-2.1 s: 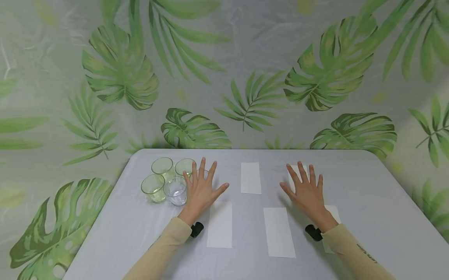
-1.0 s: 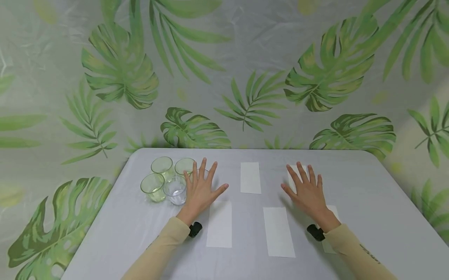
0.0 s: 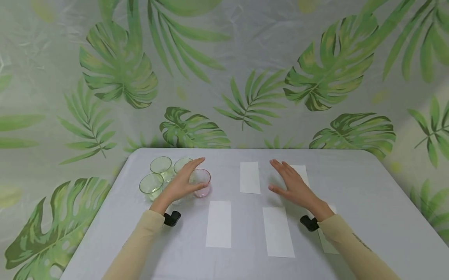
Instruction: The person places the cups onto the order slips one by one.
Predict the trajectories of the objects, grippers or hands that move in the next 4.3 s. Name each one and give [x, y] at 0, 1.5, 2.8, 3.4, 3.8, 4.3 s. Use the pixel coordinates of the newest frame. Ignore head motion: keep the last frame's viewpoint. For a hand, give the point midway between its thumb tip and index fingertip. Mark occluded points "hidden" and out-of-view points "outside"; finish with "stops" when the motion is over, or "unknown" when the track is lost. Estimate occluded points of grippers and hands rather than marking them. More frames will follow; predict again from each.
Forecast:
pink glass cup: [201, 183] [201, 183] [217, 178] [235, 172] [246, 168] [252, 169]
left hand: [210, 171] [204, 179] [221, 174] [238, 167] [250, 164] [256, 165]
right hand: [272, 174] [259, 177] [259, 178] unknown

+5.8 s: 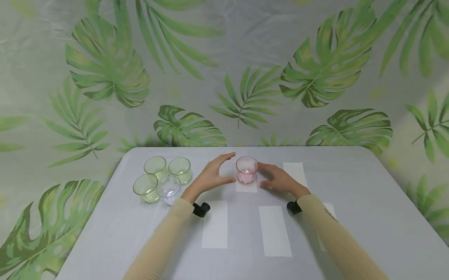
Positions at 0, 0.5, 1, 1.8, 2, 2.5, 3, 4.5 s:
clear glass cup: [169, 190] [169, 190] [170, 190] [169, 190] [170, 190] [184, 187] [217, 186] [294, 170]
left hand: [238, 165] [204, 169] [178, 182] [173, 186] [174, 186] [189, 183] [220, 183] [297, 166]
right hand: [262, 173] [281, 172] [299, 175] stops

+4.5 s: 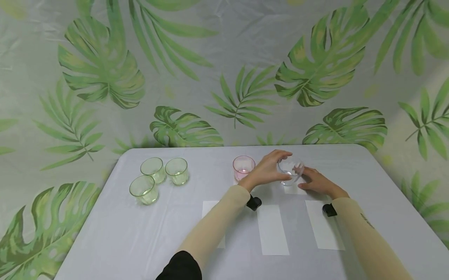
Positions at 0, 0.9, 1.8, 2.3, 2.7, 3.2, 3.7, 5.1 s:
clear glass cup: [290, 170] [299, 171] stops
left hand: [293, 165] [301, 165] [300, 166] [300, 164] [280, 164] [222, 171] [169, 178] [151, 187]
right hand: [298, 177] [297, 176] [300, 175] [306, 174] [314, 179] [320, 191] [326, 202] [329, 223]

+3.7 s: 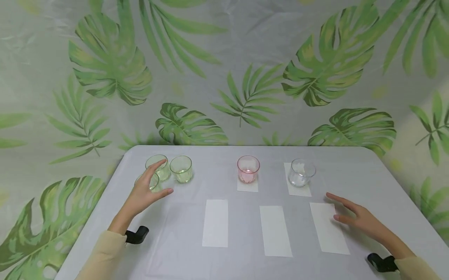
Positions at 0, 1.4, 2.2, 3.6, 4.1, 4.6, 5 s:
green glass cup: [152, 183] [152, 189] [203, 192] [302, 210] [329, 217] [337, 220] [337, 219]
left hand: [173, 174] [155, 183] [204, 187] [304, 206] [331, 213] [340, 215] [339, 214]
right hand: [331, 204] [334, 225] [334, 226] [335, 226] [335, 224] [336, 224] [339, 223]

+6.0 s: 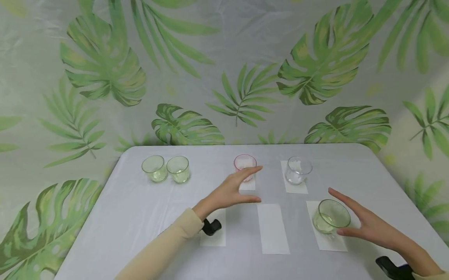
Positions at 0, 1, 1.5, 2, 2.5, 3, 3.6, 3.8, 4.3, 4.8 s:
green glass cup: [178, 170] [178, 170] [179, 169] [179, 171] [185, 173] [198, 177] [221, 188] [232, 194] [260, 208] [274, 219]
left hand: [263, 183] [182, 163] [181, 164] [183, 165] [189, 168] [201, 173] [225, 184] [235, 189] [263, 204] [276, 214]
right hand: [333, 208] [286, 214] [280, 221] stops

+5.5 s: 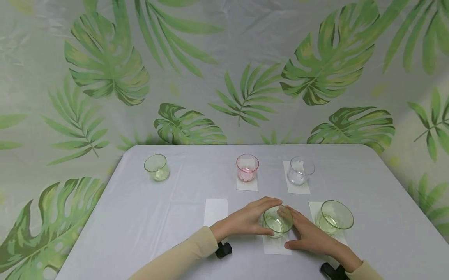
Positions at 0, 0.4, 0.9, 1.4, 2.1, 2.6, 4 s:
green glass cup: [157, 167] [157, 167] [157, 167] [157, 167] [157, 167] [157, 168] [174, 177]
left hand: [280, 217] [268, 208] [230, 185] [186, 166] [162, 163] [159, 164] [177, 173]
right hand: [283, 224] [284, 220] [281, 214] [259, 213] [232, 217] [226, 219] unknown

